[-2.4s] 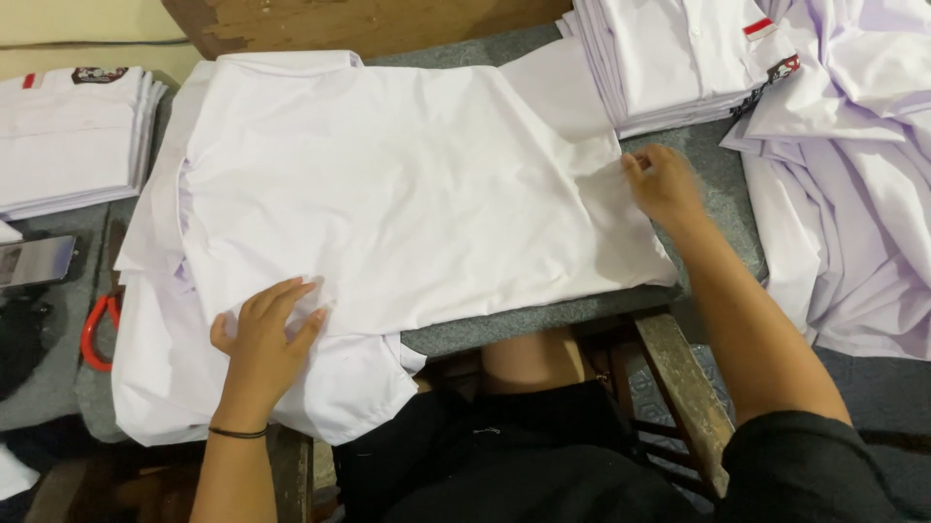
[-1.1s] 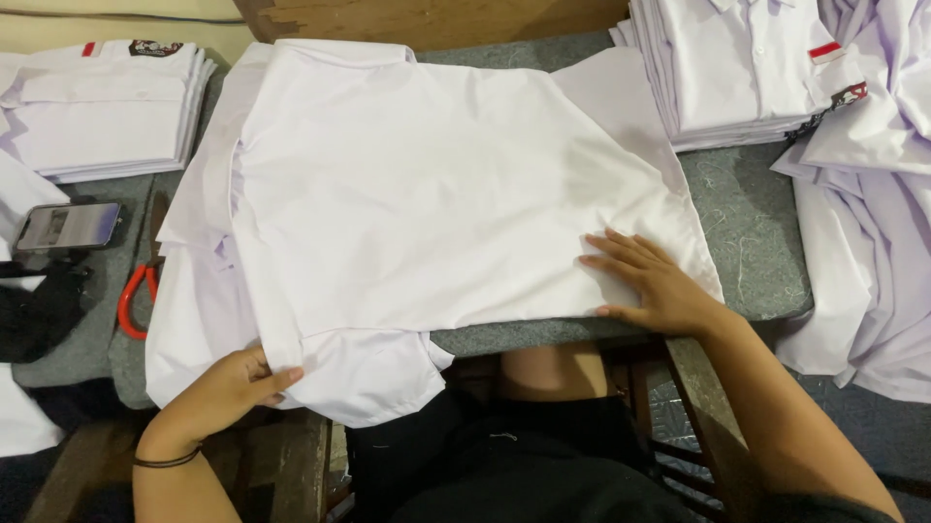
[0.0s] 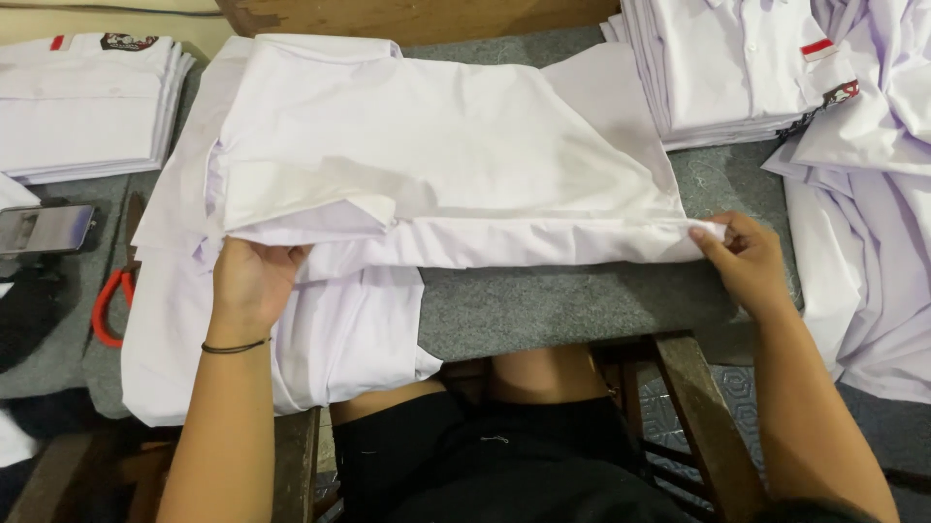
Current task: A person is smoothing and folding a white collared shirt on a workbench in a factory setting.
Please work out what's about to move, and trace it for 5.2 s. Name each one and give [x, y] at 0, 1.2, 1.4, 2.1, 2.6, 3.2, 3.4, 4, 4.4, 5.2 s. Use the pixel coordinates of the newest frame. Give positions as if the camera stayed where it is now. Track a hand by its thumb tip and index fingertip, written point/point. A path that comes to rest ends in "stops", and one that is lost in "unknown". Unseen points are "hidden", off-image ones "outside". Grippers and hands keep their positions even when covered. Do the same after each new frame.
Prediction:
white short-sleeved collared shirt: [454, 167] [453, 154] [455, 182] [455, 202] [453, 204] [450, 206] [449, 207] [454, 206] stops
left hand: [265, 208]/[275, 183] [233, 262]/[233, 267] [233, 294]/[226, 294] [255, 330]/[210, 293] [261, 329]/[258, 309] [280, 329]/[292, 309] [267, 323]/[251, 335] [254, 328]/[243, 344] [278, 302]/[254, 292] [259, 271]/[254, 273]
right hand: [697, 232]/[702, 233] [709, 199]/[714, 226] [724, 214]/[729, 235] [707, 240]/[711, 249] [713, 236]/[715, 245] [713, 235]/[715, 244] [710, 236]/[714, 244] [711, 239]/[713, 243] [695, 208]/[717, 241] [699, 213]/[709, 223]

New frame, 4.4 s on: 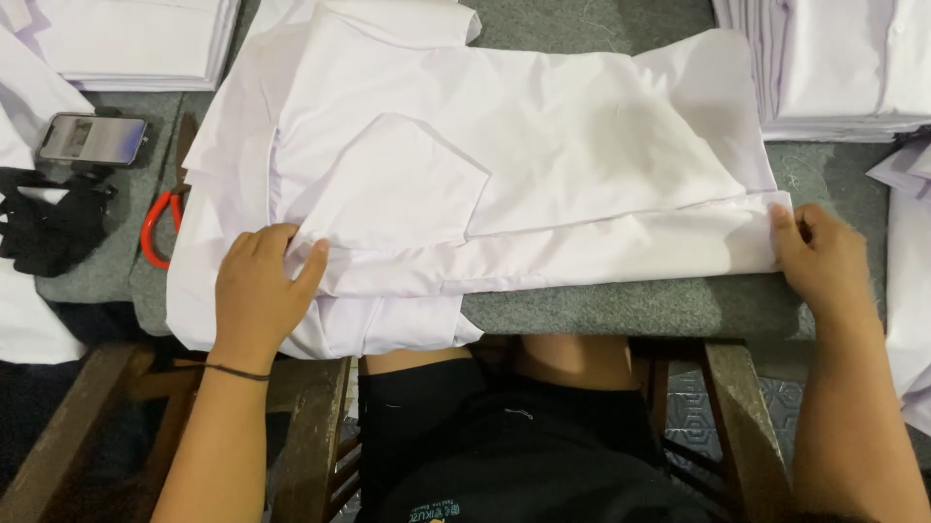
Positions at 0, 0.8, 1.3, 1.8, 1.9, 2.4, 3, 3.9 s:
white short-sleeved collared shirt: [516, 171] [515, 166] [522, 170] [525, 169] [525, 167] [525, 161] [537, 182] [526, 177]
left hand: [322, 249]/[297, 235] [303, 213]/[297, 215] [300, 237]/[289, 227] [288, 246]/[273, 248] [273, 255]/[272, 268] [288, 266]/[276, 312] [302, 265]/[275, 292] [321, 216]/[307, 226]
right hand: [779, 211]/[796, 250] [778, 217]/[787, 229] [776, 213]/[785, 226] [776, 213]/[791, 239] [785, 214]/[800, 246] [779, 232]/[799, 266] [806, 238]/[825, 243] [765, 216]/[779, 215]

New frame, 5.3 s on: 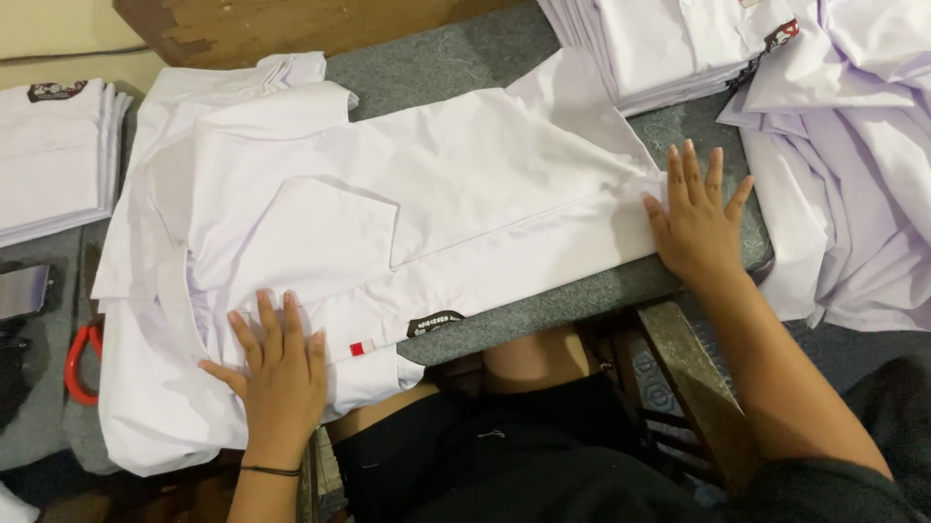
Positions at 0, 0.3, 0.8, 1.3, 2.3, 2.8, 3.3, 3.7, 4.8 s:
white short-sleeved collared shirt: [429, 218] [427, 213] [424, 213] [429, 222] [431, 247] stops
left hand: [315, 337]/[286, 294] [420, 324]/[407, 274] [319, 361]/[298, 314] [226, 382]/[197, 379] [266, 321]/[236, 283] [377, 239]/[363, 221] [381, 237]/[373, 215] [428, 191]/[407, 155] [426, 188]/[401, 158]
right hand: [646, 196]/[676, 149] [484, 292]/[476, 240] [578, 240]/[586, 188] [663, 213]/[692, 168] [651, 163]/[665, 148] [590, 122]/[606, 107] [621, 85]/[629, 86] [624, 55]/[627, 79] [519, 151]/[521, 118]

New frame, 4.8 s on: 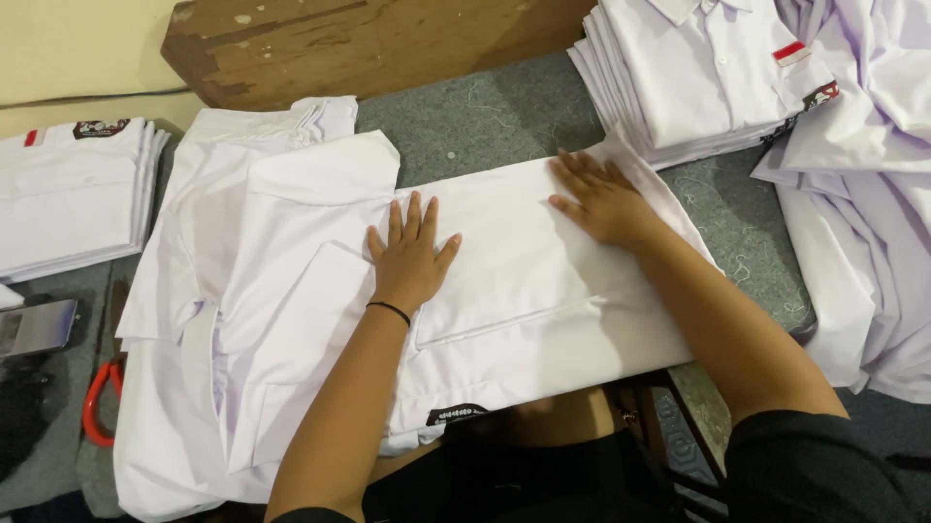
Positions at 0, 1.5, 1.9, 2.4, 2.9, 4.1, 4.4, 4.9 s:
white short-sleeved collared shirt: [458, 293] [467, 299] [464, 296] [452, 294] [444, 298] [435, 305] [429, 304] [423, 313]
left hand: [456, 236]/[431, 203] [301, 322]/[292, 268] [358, 389]/[352, 340] [320, 376]/[325, 345] [287, 374]/[259, 339] [336, 360]/[320, 322] [327, 353]/[295, 315] [315, 361]/[293, 320]
right hand: [550, 200]/[552, 166] [448, 270]/[443, 257] [395, 300]/[398, 272] [378, 366]/[372, 363] [384, 386]/[370, 393] [383, 377]/[371, 370] [391, 382]/[357, 374] [430, 371]/[402, 356]

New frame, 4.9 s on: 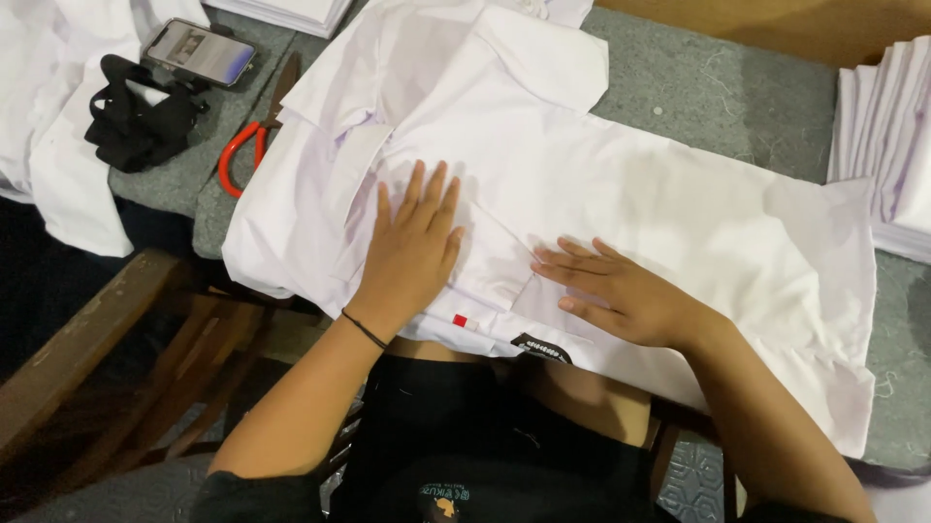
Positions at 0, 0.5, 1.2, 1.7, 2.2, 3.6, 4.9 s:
white short-sleeved collared shirt: [604, 247] [603, 246] [625, 252] [648, 262] [632, 287] [628, 288] [608, 283]
left hand: [458, 231]/[458, 182] [491, 192]/[486, 135] [462, 103]/[439, 111] [463, 124]/[449, 116] [366, 157]/[376, 151] [435, 138]/[438, 118] [406, 123]/[386, 140]
right hand: [564, 302]/[535, 273] [774, 243]/[769, 236] [854, 244]/[857, 247] [865, 319]/[837, 304] [902, 335]/[878, 325] [906, 273]/[909, 314] [864, 287]/[876, 310]

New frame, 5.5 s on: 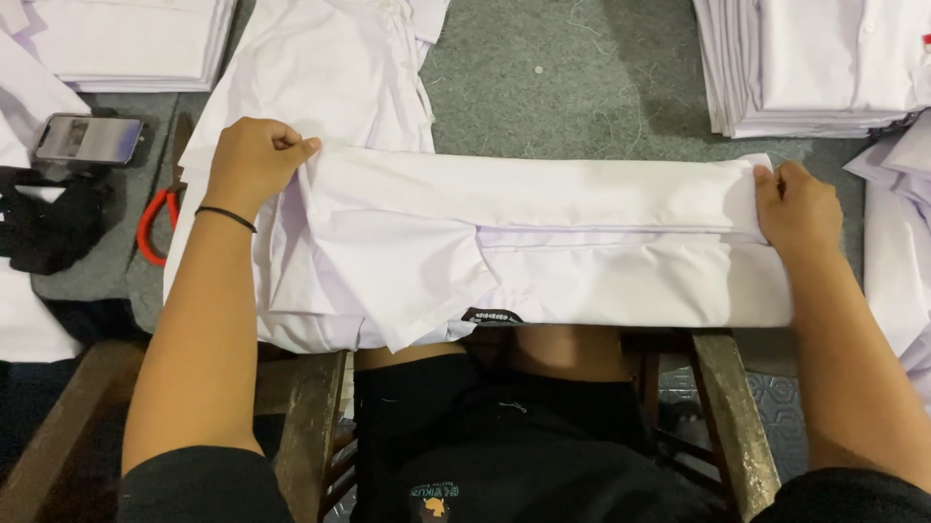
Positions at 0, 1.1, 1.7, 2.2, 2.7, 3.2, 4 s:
left hand: [315, 142]/[301, 165] [318, 133]/[306, 141] [304, 138]/[302, 159] [424, 306]/[427, 230] [397, 176]/[395, 155] [363, 124]/[329, 151] [407, 216]/[404, 184]
right hand: [764, 169]/[783, 201] [766, 151]/[778, 184] [769, 152]/[778, 188] [750, 185]/[747, 156] [748, 164]/[737, 151] [767, 138]/[789, 162] [731, 201]/[729, 174]

